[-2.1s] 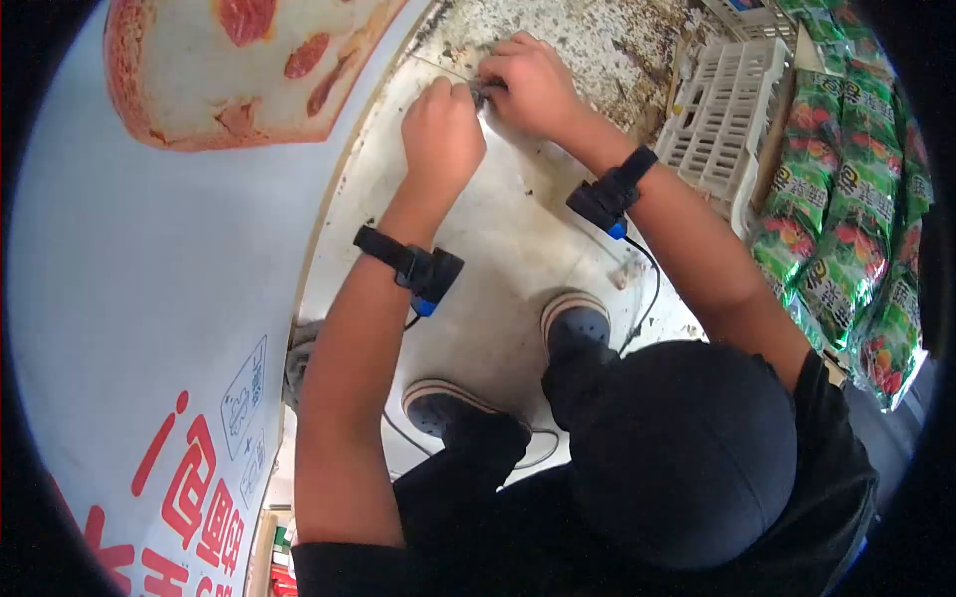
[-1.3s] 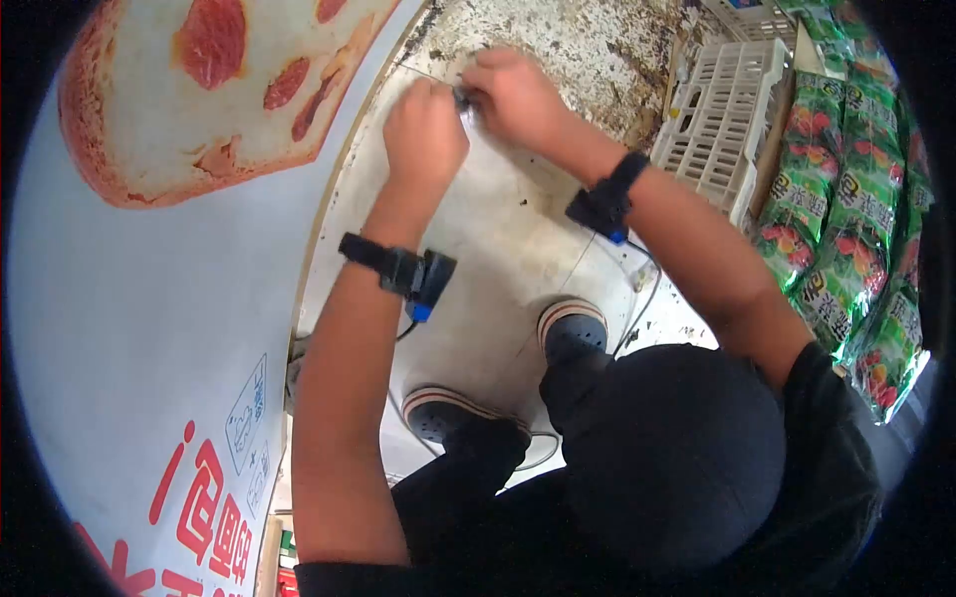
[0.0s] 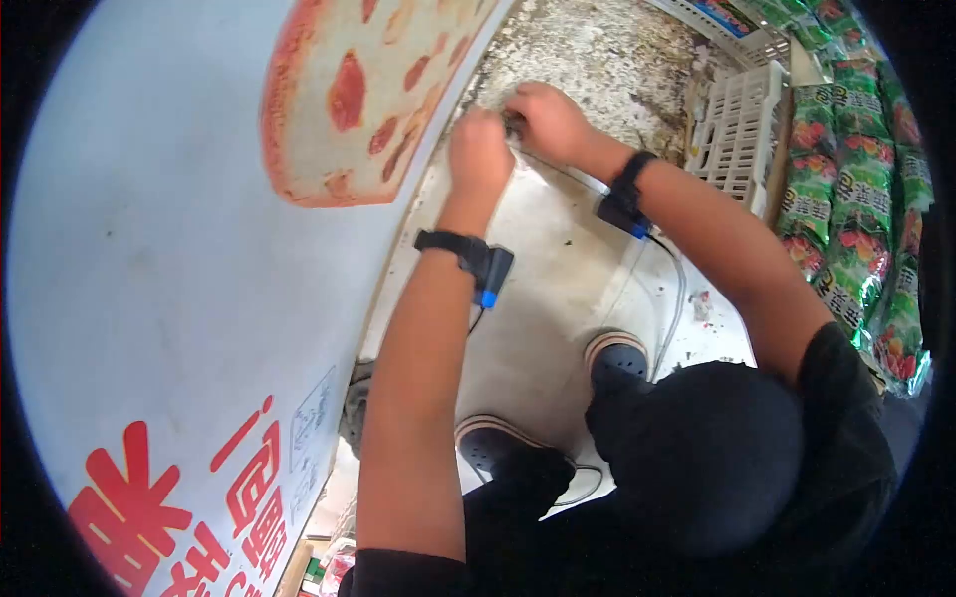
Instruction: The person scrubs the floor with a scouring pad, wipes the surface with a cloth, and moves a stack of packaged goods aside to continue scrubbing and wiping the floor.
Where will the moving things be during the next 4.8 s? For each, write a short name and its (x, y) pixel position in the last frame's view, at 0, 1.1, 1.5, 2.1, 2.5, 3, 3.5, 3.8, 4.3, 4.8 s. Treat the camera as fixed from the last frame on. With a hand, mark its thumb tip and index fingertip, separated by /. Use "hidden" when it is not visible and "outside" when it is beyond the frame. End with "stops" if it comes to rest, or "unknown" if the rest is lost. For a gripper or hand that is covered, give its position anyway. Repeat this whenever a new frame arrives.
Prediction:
steel wool scouring pad: (512, 124) (508, 145) (510, 154) (502, 123) (512, 142) (499, 129) (514, 140) (520, 145) (501, 125) (505, 136)
left hand: (494, 133)/(494, 133) (493, 151)/(490, 149) (498, 159)/(496, 154) (494, 136)/(491, 131) (500, 156)/(497, 153) (500, 148)/(495, 146) (505, 155)/(500, 151) (511, 158)/(506, 156) (497, 145)/(492, 144) (499, 145)/(495, 144)
right hand: (523, 123)/(518, 120) (513, 137)/(509, 132) (515, 144)/(515, 141) (509, 122)/(506, 116) (513, 132)/(506, 128) (509, 125)/(498, 122) (517, 126)/(503, 125) (525, 135)/(513, 131) (514, 122)/(501, 120) (520, 133)/(513, 124)

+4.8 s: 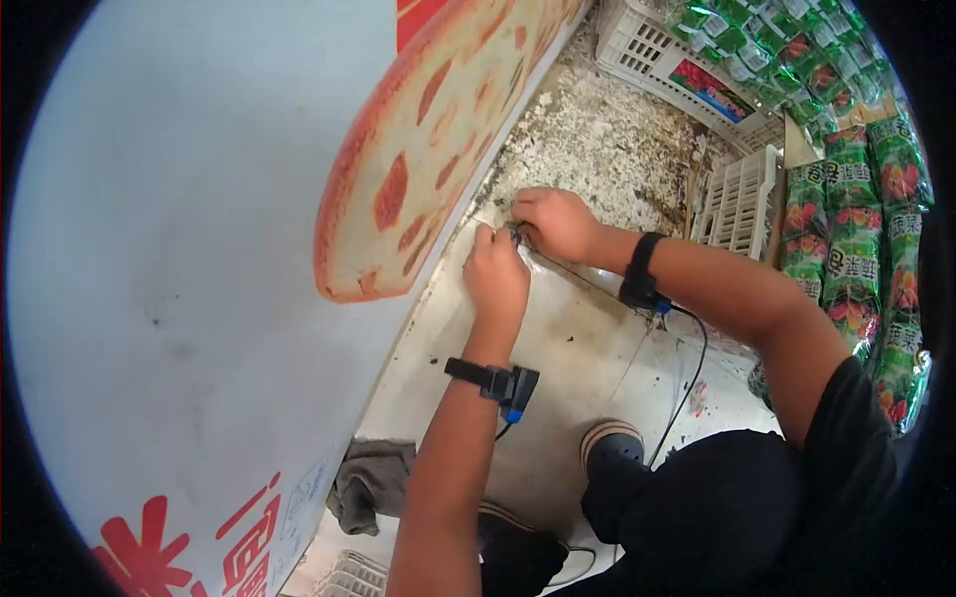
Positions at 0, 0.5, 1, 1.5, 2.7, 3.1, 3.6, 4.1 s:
steel wool scouring pad: (517, 233) (532, 251) (528, 223) (532, 194) (542, 236) (535, 224) (509, 187) (517, 208)
left hand: (511, 241)/(506, 241) (524, 260)/(523, 260) (517, 235)/(516, 229) (519, 209)/(520, 205) (524, 249)/(527, 243) (516, 238)/(519, 231) (502, 203)/(502, 202) (509, 221)/(507, 222)
right hand: (531, 230)/(525, 222) (544, 244)/(541, 237) (539, 224)/(533, 216) (543, 202)/(536, 193) (547, 238)/(542, 230) (542, 228)/(537, 219) (520, 194)/(513, 186) (528, 213)/(519, 205)

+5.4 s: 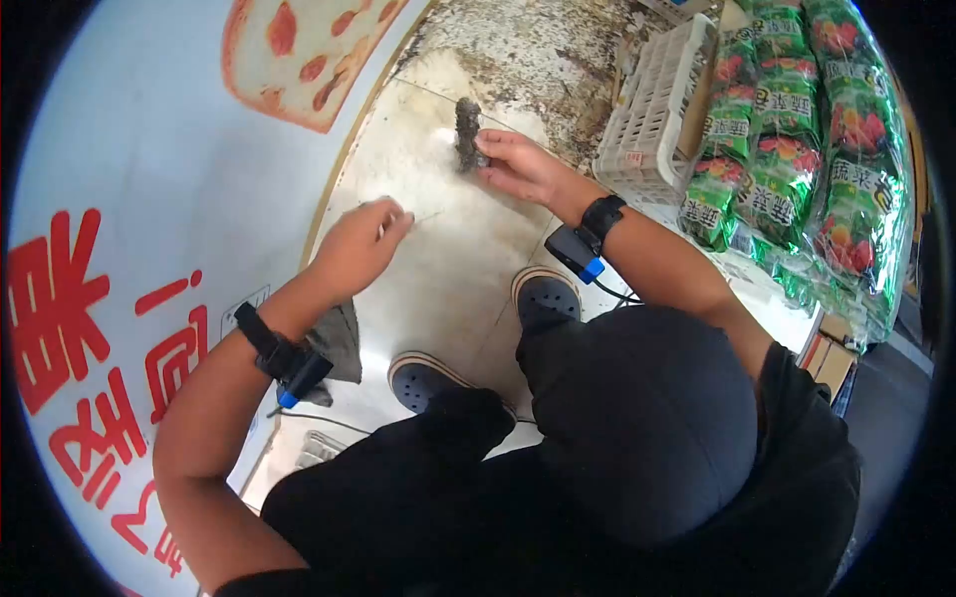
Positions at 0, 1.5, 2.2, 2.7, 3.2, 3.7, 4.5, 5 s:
steel wool scouring pad: (468, 134) (428, 288) (432, 334) stops
gray cloth: (335, 346) (317, 335) (332, 295) (330, 301) (359, 285) (371, 264) (345, 214) (401, 122)
left hand: (409, 228)/(398, 223) (323, 348)/(306, 330) (327, 275)/(316, 271) (307, 225)/(304, 199) (395, 291)/(367, 253) (408, 304)/(370, 257) (352, 255)/(341, 220) (415, 148)/(405, 117)
right hand: (472, 142)/(472, 146) (449, 263)/(449, 261) (450, 339)/(426, 332) (376, 315)/(327, 218) (430, 274)/(374, 259) (448, 291)/(409, 279) (393, 239)/(367, 240) (459, 147)/(425, 138)

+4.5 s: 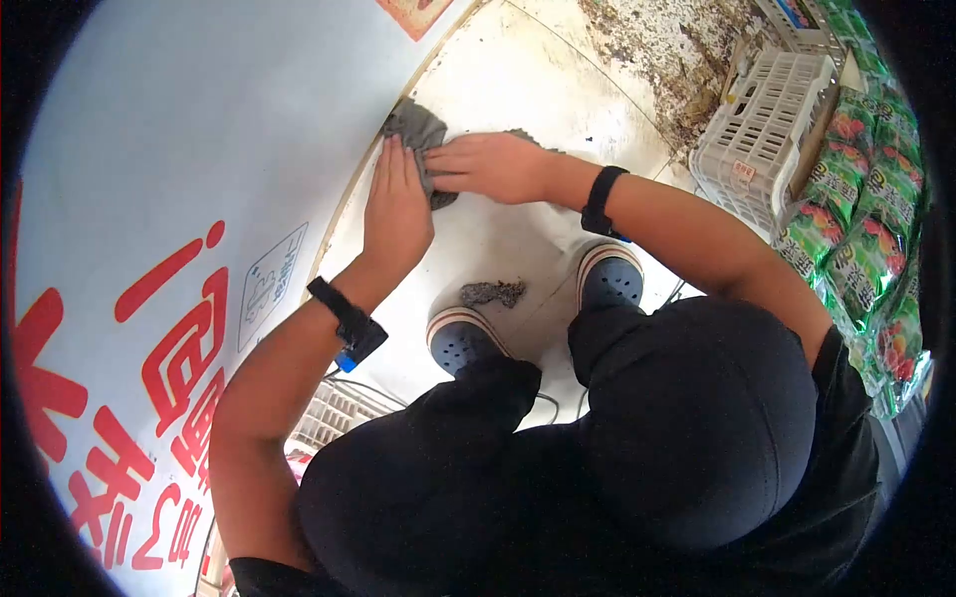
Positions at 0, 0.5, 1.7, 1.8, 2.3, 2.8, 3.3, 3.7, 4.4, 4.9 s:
gray cloth: (426, 146) (530, 51) (498, 103) (491, 63) (546, 201) (530, 64) (502, 225) (505, 79) (591, 206) (563, 58)
left hand: (412, 191)/(405, 148) (516, 83)/(510, 44) (467, 106)/(480, 92) (463, 74)/(476, 60) (512, 229)/(528, 213) (500, 72)/(515, 60) (474, 242)/(489, 225) (484, 87)/(492, 74) (558, 222)/(573, 212) (536, 52)/(551, 44)
right hand: (467, 182)/(435, 178) (568, 96)/(532, 75) (517, 105)/(493, 84) (507, 67)/(484, 47) (562, 215)/(536, 196) (548, 70)/(527, 47) (527, 245)/(499, 217) (524, 88)/(503, 66) (604, 223)/(592, 200) (583, 66)/(570, 41)

